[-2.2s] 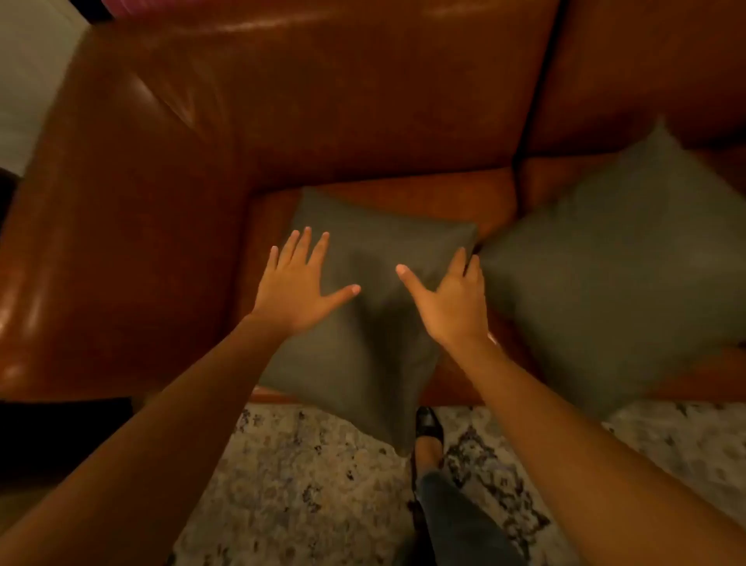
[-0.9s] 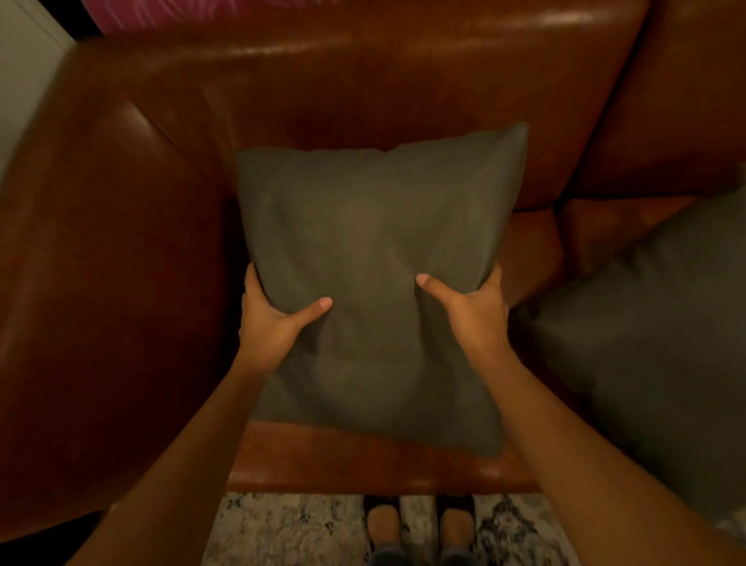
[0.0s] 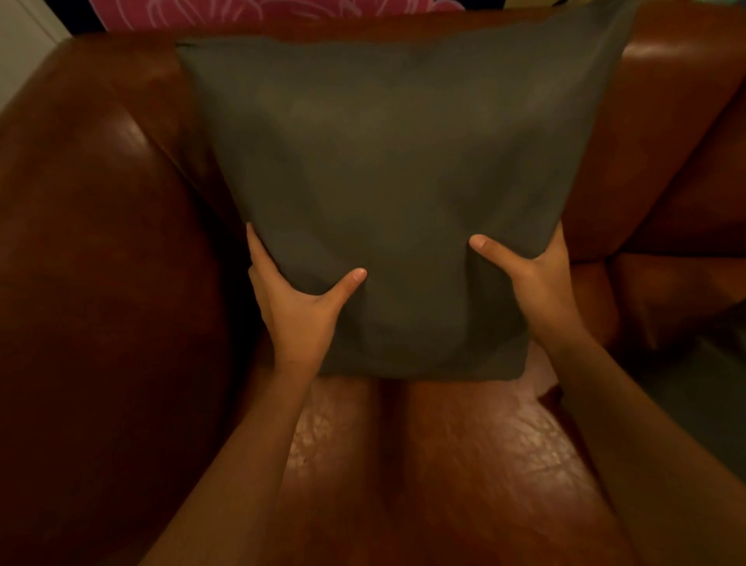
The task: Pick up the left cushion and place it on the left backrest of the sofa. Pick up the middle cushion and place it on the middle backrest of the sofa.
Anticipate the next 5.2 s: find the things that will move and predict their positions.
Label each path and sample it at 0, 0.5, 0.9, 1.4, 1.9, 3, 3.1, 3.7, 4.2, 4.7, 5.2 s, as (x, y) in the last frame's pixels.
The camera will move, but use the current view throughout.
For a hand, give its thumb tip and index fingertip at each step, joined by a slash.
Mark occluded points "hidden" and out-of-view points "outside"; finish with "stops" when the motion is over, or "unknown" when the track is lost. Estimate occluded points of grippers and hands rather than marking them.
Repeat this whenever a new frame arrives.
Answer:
gray-green square cushion: (406, 204) (408, 212) (407, 213) (405, 213) (403, 214) (400, 201) (402, 200) (385, 207) (371, 227) stops
gray-green square cushion: (694, 391) (694, 391) (694, 391) (694, 391) (694, 391) (694, 391) (694, 391) (694, 391) (694, 391) (694, 391) (648, 424)
left hand: (361, 274)/(258, 227) (371, 267)/(268, 225) (388, 278)/(288, 223) (402, 300)/(361, 222) (398, 300)/(362, 219) (364, 285)/(274, 206) (365, 288)/(276, 210) (389, 296)/(340, 207) (509, 276)/(482, 180) outside outside
right hand: (469, 238)/(519, 196) (469, 235)/(519, 197) (440, 266)/(541, 206) (390, 302)/(451, 211) (394, 308)/(451, 208) (424, 291)/(514, 189) (424, 297)/(520, 195) (413, 302)/(469, 191) (523, 295)/(635, 224) outside outside

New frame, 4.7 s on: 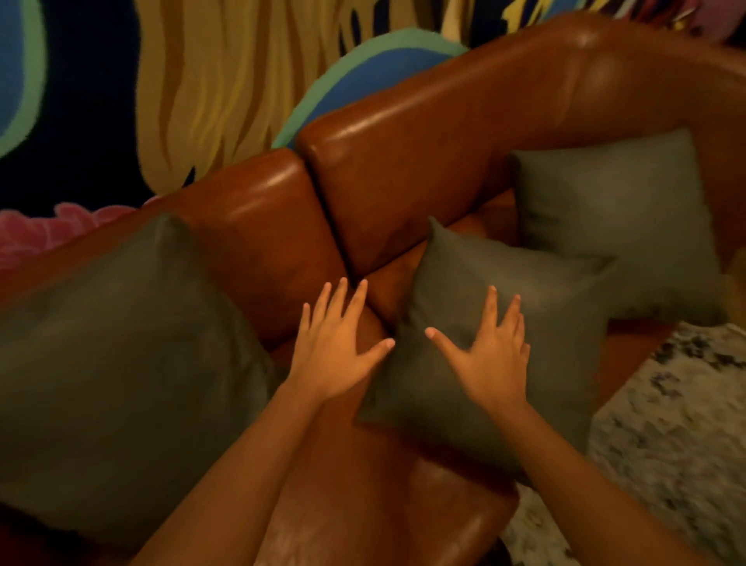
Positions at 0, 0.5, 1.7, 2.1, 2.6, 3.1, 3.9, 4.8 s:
gray-green square cushion: (495, 344) (491, 352) (465, 306) (408, 262) (373, 237) stops
left hand: (393, 339)/(362, 277) (482, 316)/(417, 272) (455, 293)/(372, 261) (393, 268)/(306, 251) (374, 254)/(283, 258) (378, 252)/(293, 264) (409, 252)/(354, 208) (385, 269)/(294, 257)
right hand: (428, 327)/(497, 287) (556, 317)/(627, 333) (525, 275)/(553, 263) (467, 222)/(480, 206) (427, 210)/(432, 189) (416, 214)/(438, 188) (407, 262)/(412, 180) (419, 237)/(438, 173)

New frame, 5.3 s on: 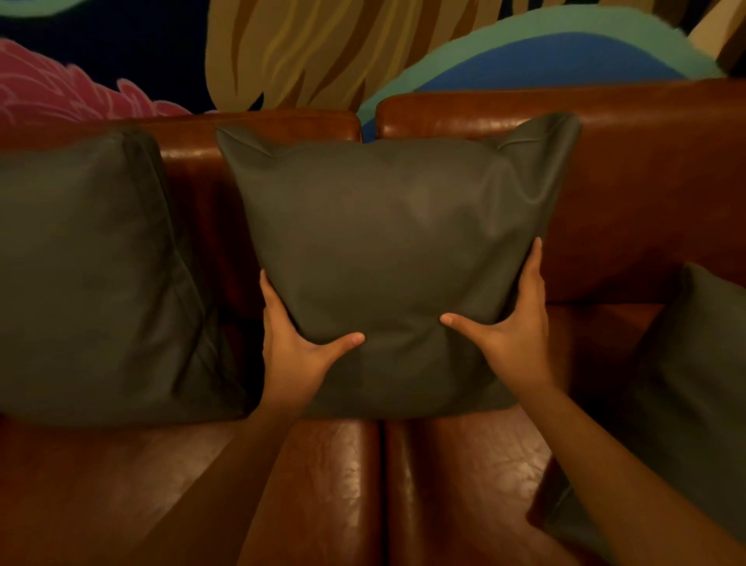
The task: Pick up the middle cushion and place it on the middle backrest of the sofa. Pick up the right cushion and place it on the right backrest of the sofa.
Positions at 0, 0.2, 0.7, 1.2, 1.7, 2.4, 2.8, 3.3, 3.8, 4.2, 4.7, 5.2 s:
gray-green square cushion: (396, 274) (396, 266) (425, 273) stops
gray-green square cushion: (676, 403) (676, 403) (676, 403) (676, 403) (676, 403) outside outside outside outside (719, 246) outside outside
left hand: (364, 333)/(267, 264) (367, 331)/(264, 264) (390, 367)/(286, 283) (692, 432)/(626, 303) outside outside/(691, 345) outside/(709, 297) outside/(653, 238) (742, 275)/(613, 224) (706, 280)/(593, 231) (744, 291)/(612, 242) outside/(717, 221)
right hand: (442, 317)/(534, 242) (441, 315)/(532, 239) (461, 367)/(557, 286) outside outside outside outside outside outside outside outside outside

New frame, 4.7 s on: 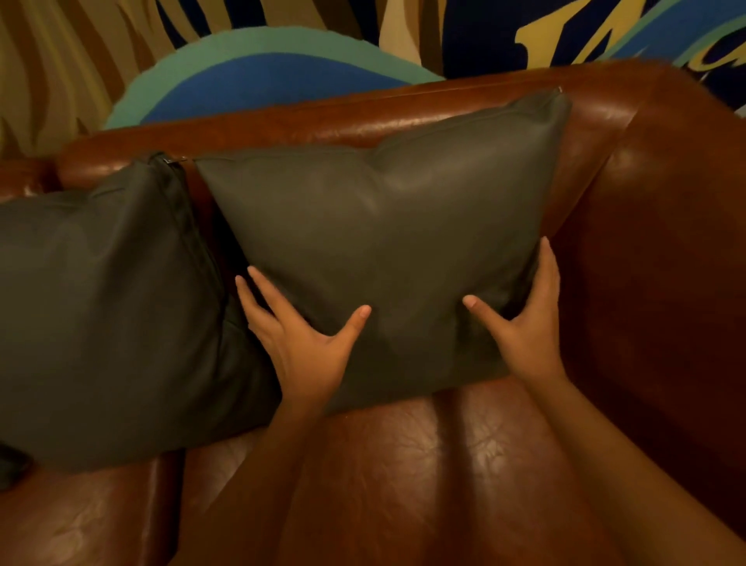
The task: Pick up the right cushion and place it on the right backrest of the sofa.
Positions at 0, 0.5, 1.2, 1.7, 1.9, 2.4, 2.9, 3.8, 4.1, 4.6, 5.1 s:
gray-green square cushion: (394, 257) (391, 260) (394, 251) (393, 248) (393, 250) (391, 250) (416, 257) (416, 248) (428, 255) stops
left hand: (367, 303)/(256, 271) (399, 331)/(315, 244) (414, 302)/(345, 230) (415, 297)/(348, 226) (380, 301)/(274, 253) (353, 314)/(284, 286) (378, 311)/(309, 283) (435, 328)/(380, 242) (423, 347)/(368, 255) (239, 385)/(149, 305) outside
right hand: (469, 296)/(539, 244) (396, 335)/(464, 234) (407, 309)/(461, 212) (411, 305)/(460, 208) (439, 298)/(529, 217) (459, 300)/(513, 239) (483, 296)/(532, 235) (430, 341)/(462, 232) (425, 338)/(470, 237) (277, 385)/(319, 279) (70, 419)/(168, 301)

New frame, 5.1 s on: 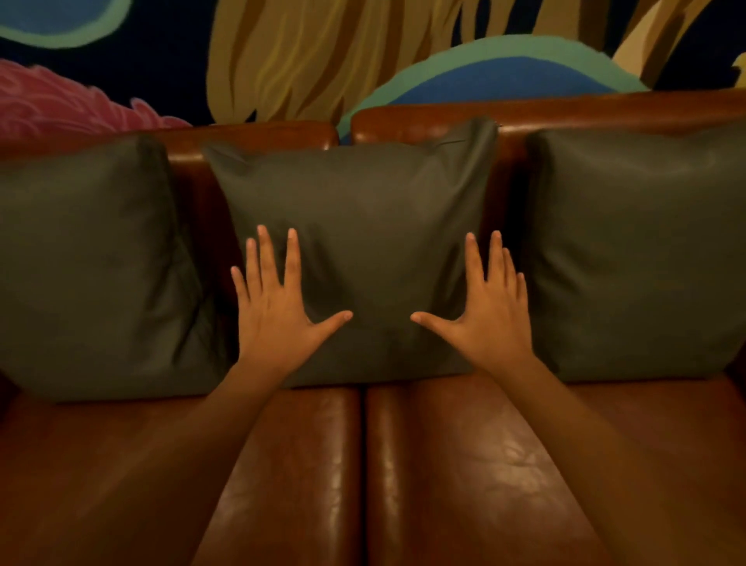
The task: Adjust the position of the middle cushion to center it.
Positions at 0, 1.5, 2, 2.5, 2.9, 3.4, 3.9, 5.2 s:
gray-green square cushion: (361, 257) (362, 265) (362, 239) (360, 251) (356, 249) (354, 248) (359, 244) (388, 256)
left hand: (353, 309)/(288, 234) (312, 319)/(260, 274) (315, 298)/(259, 255) (311, 308)/(257, 263) (312, 303)/(238, 267) (362, 345)/(318, 244) (362, 324)/(324, 226) (243, 353)/(201, 255)
right hand: (412, 312)/(474, 236) (405, 302)/(460, 256) (404, 281)/(460, 238) (400, 290)/(451, 247) (388, 286)/(465, 239) (365, 352)/(393, 247) (367, 333)/(384, 226) (250, 332)/(287, 251)

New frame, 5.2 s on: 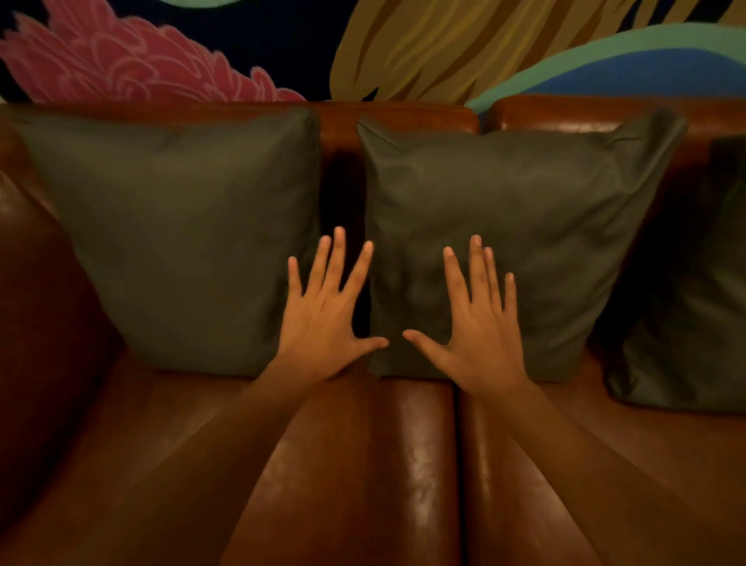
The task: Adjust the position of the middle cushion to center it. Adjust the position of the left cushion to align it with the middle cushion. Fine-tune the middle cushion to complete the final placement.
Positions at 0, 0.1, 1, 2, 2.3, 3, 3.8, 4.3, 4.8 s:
gray-green square cushion: (192, 239) (192, 239) (252, 250) (243, 247) (235, 246) (235, 245) (203, 248) stops
left hand: (385, 347)/(361, 243) (340, 342)/(309, 239) (152, 292)/(94, 245) (148, 291)/(93, 244) (139, 290)/(48, 228) (188, 320)/(141, 217) (289, 323)/(247, 243) (431, 308)/(349, 250) (440, 307)/(385, 250)
right hand: (404, 328)/(454, 247) (369, 321)/(417, 241) (224, 286)/(320, 241) (222, 285)/(295, 242) (206, 282)/(289, 225) (204, 336)/(207, 226) (331, 315)/(406, 255) (536, 295)/(637, 261) (536, 294)/(593, 259)

